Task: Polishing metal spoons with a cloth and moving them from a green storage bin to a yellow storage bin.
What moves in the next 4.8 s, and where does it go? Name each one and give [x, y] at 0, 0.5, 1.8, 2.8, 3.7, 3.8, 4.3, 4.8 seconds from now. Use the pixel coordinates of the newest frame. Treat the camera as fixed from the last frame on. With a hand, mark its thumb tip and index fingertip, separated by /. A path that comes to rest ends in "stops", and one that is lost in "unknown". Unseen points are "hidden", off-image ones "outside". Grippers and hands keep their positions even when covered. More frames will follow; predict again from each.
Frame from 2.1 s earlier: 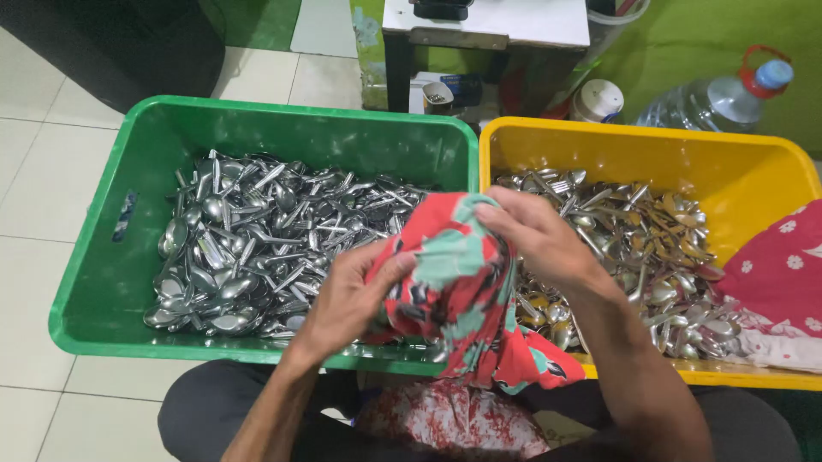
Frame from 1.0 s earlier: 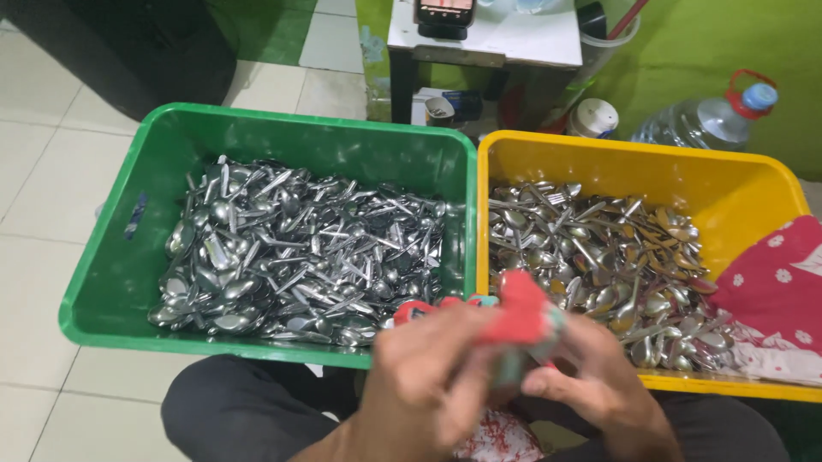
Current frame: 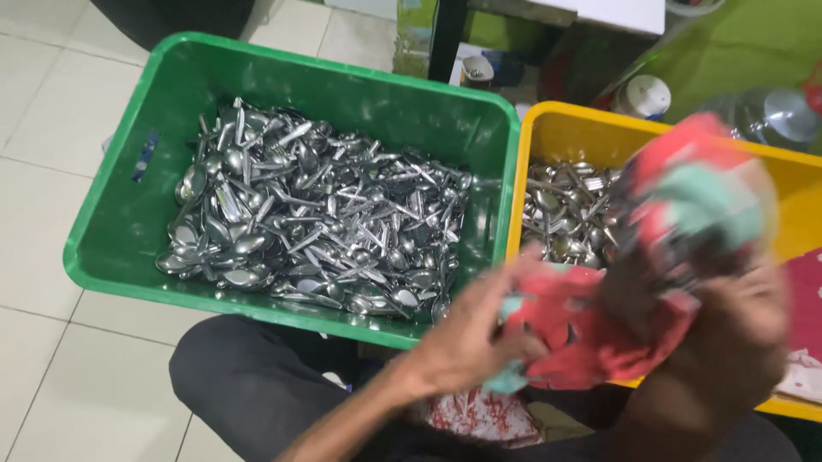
red and mint floral cloth: [649, 263] [481, 259] [480, 296] [486, 302] [474, 291] [475, 291] [474, 295] [472, 306]
short metal soup spoon: hidden [407, 288] [377, 201] [405, 207] [407, 178] [408, 178] [398, 187] [379, 182]
left hand: [545, 353]/[546, 278] [410, 292]/[417, 268] [376, 213]/[375, 208] [392, 218]/[400, 219] [459, 284]/[451, 263] [455, 281]/[449, 283] [415, 204]/[415, 205] [373, 194]/[391, 195]
right hand: [674, 275]/[704, 183] [498, 150]/[467, 190] [443, 191]/[438, 176] [427, 196]/[423, 178] [451, 187]/[446, 186] [452, 187]/[447, 190] [440, 197]/[439, 203] [442, 199]/[432, 204]

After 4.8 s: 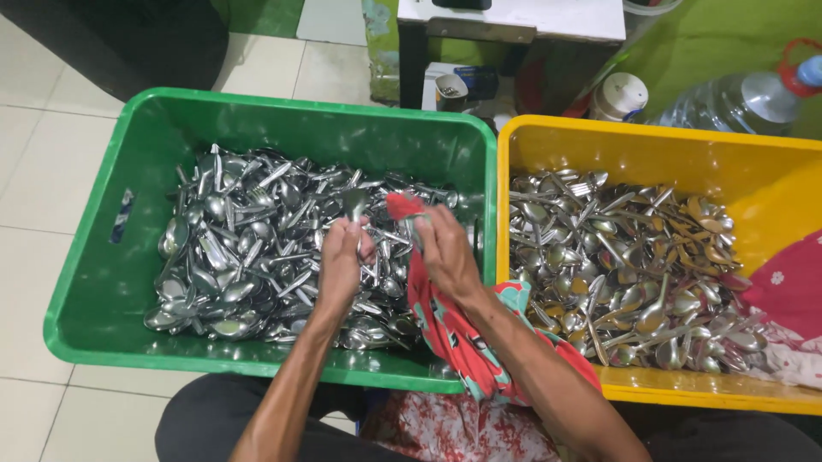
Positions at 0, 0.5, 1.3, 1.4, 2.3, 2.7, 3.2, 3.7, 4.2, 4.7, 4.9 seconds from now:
red and mint floral cloth: [462, 327] [465, 322] [454, 317] [447, 313] [489, 322] [496, 327] [490, 331] [484, 330] [487, 324] [489, 332] [480, 329]
short metal soup spoon: [355, 212] [391, 228] [410, 240] [398, 244] [371, 256] [368, 253] [341, 237] [358, 232] [375, 253] [348, 238] [380, 245]
left hand: [349, 224]/[369, 223] [375, 240]/[394, 259] [392, 230]/[384, 229] [385, 218]/[386, 218] [350, 218]/[388, 210] [347, 221]/[375, 209] [317, 208]/[344, 201] [325, 210]/[374, 203] [358, 227]/[379, 214] [322, 213]/[350, 200] [360, 233]/[401, 244]
right hand: [418, 222]/[409, 228] [419, 211]/[407, 202] [409, 215]/[408, 223] [392, 229]/[395, 237] [369, 251]/[371, 248] [371, 250]/[369, 250] [360, 294]/[355, 298] [363, 274]/[363, 269] [373, 238]/[376, 233] [369, 287]/[369, 290] [377, 253]/[373, 247]

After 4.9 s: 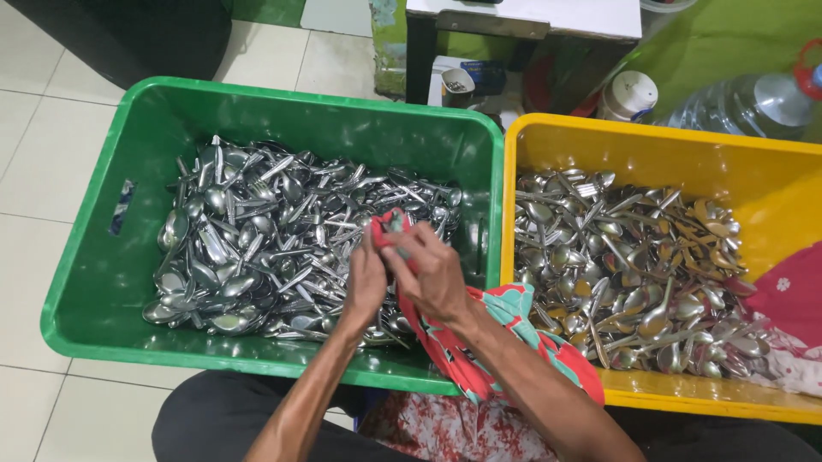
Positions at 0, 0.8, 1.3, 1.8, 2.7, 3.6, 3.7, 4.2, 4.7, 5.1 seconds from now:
red and mint floral cloth: [488, 334] [487, 338] [492, 335] [479, 346] [494, 341] [446, 296] [448, 295] [452, 308] [457, 320] [436, 318]
short metal soup spoon: [388, 244] [357, 239] [367, 239] [361, 246] hidden [687, 281] stops
left hand: [369, 232]/[410, 244] [327, 220]/[353, 198] [347, 206]/[386, 216] [346, 224]/[360, 220] [444, 259]/[447, 218] [364, 226]/[369, 219] [370, 231]/[374, 232] [409, 252]/[410, 249] [382, 240]/[386, 225] [376, 232]/[382, 218]
right hand: [386, 253]/[382, 247] [377, 278]/[379, 298] [364, 260]/[361, 242] [384, 268]/[390, 268] [410, 268]/[407, 235] [440, 211]/[433, 209] [440, 210]/[434, 209] [423, 223]/[422, 217] [398, 253]/[388, 229] [391, 266]/[381, 249]

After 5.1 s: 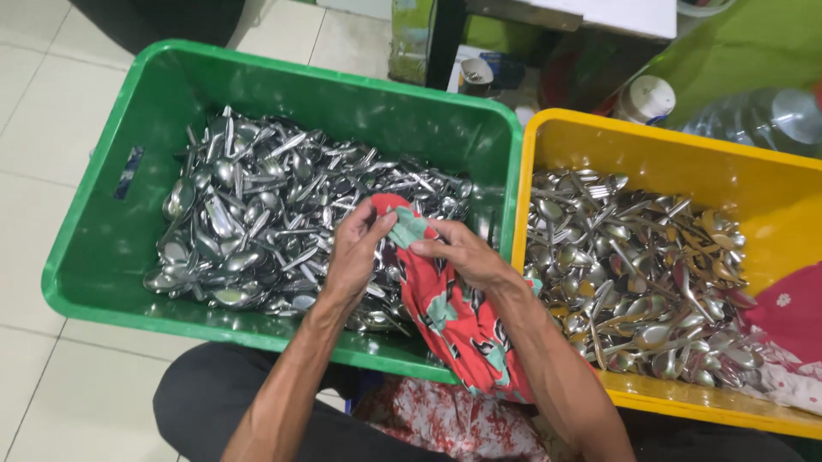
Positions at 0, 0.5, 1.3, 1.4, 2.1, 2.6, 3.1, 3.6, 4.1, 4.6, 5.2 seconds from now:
red and mint floral cloth: [450, 305] [461, 288] [459, 289] [459, 290] [468, 310] [478, 315] [481, 317] [489, 320] [484, 313] [483, 310] [488, 323]
long-handled metal spoon: hidden hidden hidden hidden [230, 192] [389, 200] [416, 229] [418, 235] [407, 216] [417, 228] [405, 221]
left hand: [396, 216]/[402, 202] [347, 248]/[352, 228] [255, 173]/[266, 167] [245, 166]/[254, 158] [233, 208]/[220, 206] [361, 238]/[378, 248] [395, 255]/[407, 273] [393, 256]/[404, 278] [375, 248]/[396, 262] [381, 256]/[398, 263] [382, 246]/[397, 261]
right hand: [408, 251]/[398, 234] [433, 198]/[425, 204] [428, 197]/[422, 218] [429, 199]/[426, 221] [442, 213]/[432, 217] [447, 206]/[448, 189] [432, 211]/[434, 209] [432, 213]/[438, 214] [457, 204]/[455, 200] [468, 196]/[466, 184] [438, 212]/[436, 192]

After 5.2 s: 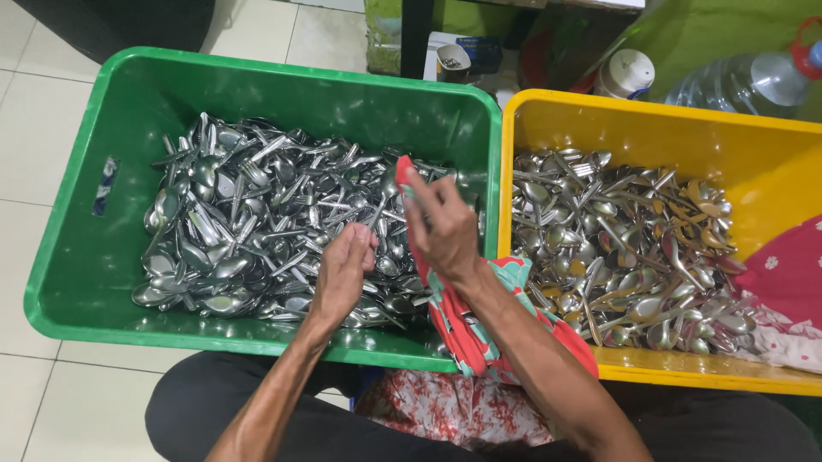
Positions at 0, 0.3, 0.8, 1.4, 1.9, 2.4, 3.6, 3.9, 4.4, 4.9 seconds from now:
red and mint floral cloth: [473, 302] [471, 303] [482, 303] [470, 299] [458, 289] [483, 307] [457, 304] [456, 311] [463, 310] [446, 289]
long-handled metal spoon: [383, 205] [388, 204] [387, 221] [394, 186] [401, 190] [395, 186] [410, 201] [429, 199] [459, 182] [496, 155]
left hand: [360, 232]/[377, 246] [365, 236]/[381, 252] [375, 242]/[378, 252] [370, 231]/[386, 237] [397, 234]/[402, 239] [379, 232]/[386, 236] [414, 239]/[415, 222] [414, 234]/[426, 239] [408, 249]/[418, 247] [358, 220]/[387, 229]
right hand: [415, 194]/[412, 174] [414, 194]/[406, 176] [396, 209]/[385, 197] [427, 187]/[419, 184] [434, 188]/[429, 190] [393, 218]/[389, 216] [417, 204]/[416, 207] [415, 191]/[423, 213] [469, 154]/[466, 175] [525, 196]/[505, 150]

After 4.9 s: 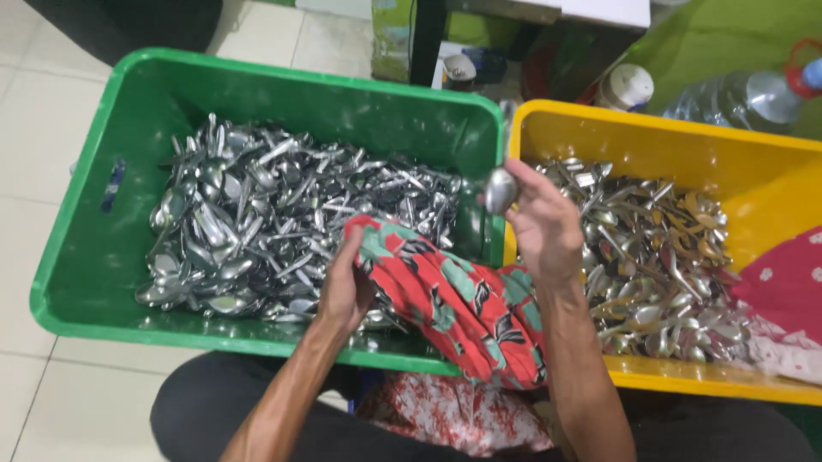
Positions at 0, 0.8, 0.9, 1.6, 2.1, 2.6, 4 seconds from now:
red and mint floral cloth: [450, 302] [487, 308] [489, 312] [494, 304] [509, 319] [467, 301] [478, 297]
long-handled metal spoon: [502, 173] [421, 230] [416, 235] [433, 299] [444, 280] [461, 320] [403, 233]
left hand: [366, 231]/[393, 241] [371, 232]/[390, 248] [402, 237]/[414, 253] [414, 236]/[421, 253] [443, 263]/[447, 277] [410, 236]/[404, 219] [388, 254]/[403, 277]
right hand: [529, 213]/[511, 168] [436, 274]/[438, 252] [431, 277]/[433, 255] [441, 327]/[436, 310] [445, 283]/[450, 271] [505, 334]/[494, 329] [434, 210]/[428, 196]

